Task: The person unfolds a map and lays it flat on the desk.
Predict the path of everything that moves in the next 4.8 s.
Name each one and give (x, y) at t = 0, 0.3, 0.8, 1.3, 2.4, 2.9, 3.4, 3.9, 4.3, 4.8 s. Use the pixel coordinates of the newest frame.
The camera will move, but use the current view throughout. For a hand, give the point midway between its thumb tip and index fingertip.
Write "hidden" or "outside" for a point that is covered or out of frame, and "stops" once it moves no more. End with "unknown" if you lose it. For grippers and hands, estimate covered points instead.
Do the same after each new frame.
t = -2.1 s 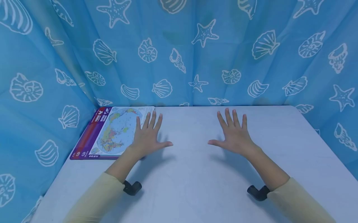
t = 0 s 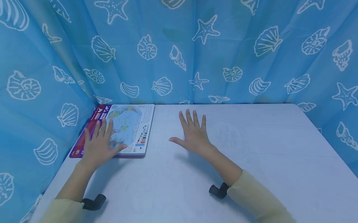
left hand: (125, 132) (115, 131) (110, 134) (109, 137) (103, 143) (98, 143) (90, 143) (93, 143) (94, 144) (96, 141)

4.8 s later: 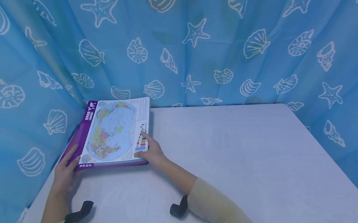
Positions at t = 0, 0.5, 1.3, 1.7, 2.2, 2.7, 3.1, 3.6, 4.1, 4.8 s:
purple-edged folding world map: (114, 132) (121, 129) (139, 121) (148, 120) (163, 122) (169, 125) (171, 128) (172, 129) (175, 126) (179, 122)
left hand: (85, 147) (92, 144) (110, 136) (120, 135) (134, 136) (143, 138) (145, 141) (146, 143) stops
right hand: (143, 141) (150, 135) (166, 131) (174, 130) (188, 131) (196, 133) (196, 135) (197, 135) (197, 131) (205, 125)

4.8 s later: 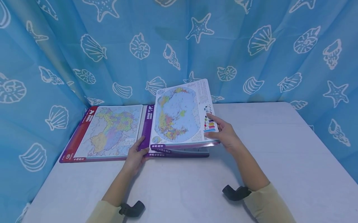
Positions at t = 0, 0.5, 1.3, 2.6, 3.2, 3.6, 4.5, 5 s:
purple-edged folding world map: (182, 120) (186, 118) (197, 115) (219, 110) (230, 113) (232, 117) (230, 127) (230, 127)
right hand: (207, 123) (218, 116) (237, 109) (296, 104) (312, 115) (314, 124) (314, 138) (313, 138)

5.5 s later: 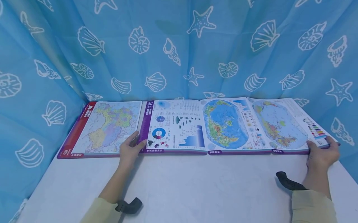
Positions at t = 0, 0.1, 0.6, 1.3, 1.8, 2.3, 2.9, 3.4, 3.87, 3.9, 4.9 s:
left hand: (146, 135) (145, 134) (134, 129) (113, 122) (84, 123) (78, 129) (85, 141) (88, 144) stops
right hand: (315, 137) (316, 137) (316, 137) (316, 137) (315, 137) (316, 138) (316, 139) (322, 138) (310, 131) (309, 131) (279, 109)

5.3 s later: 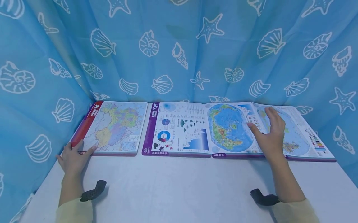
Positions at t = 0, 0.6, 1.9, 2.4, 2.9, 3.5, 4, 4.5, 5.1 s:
right hand: (256, 115) (231, 113) (184, 117) (162, 119) (145, 127) (139, 136) (136, 139) (138, 138) (141, 137)

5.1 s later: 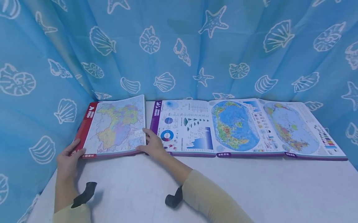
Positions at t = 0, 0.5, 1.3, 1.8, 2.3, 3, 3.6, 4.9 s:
red-edged folding China map: (112, 127) (116, 130) (123, 122) (133, 117) (150, 113) (179, 113) (183, 120) (201, 112)
left hand: (88, 140) (95, 143) (100, 135) (109, 132) (125, 128) (152, 125) (159, 130) (159, 133)
right hand: (144, 137) (144, 137) (151, 132) (160, 129) (177, 127) (205, 127) (209, 130) (231, 117)

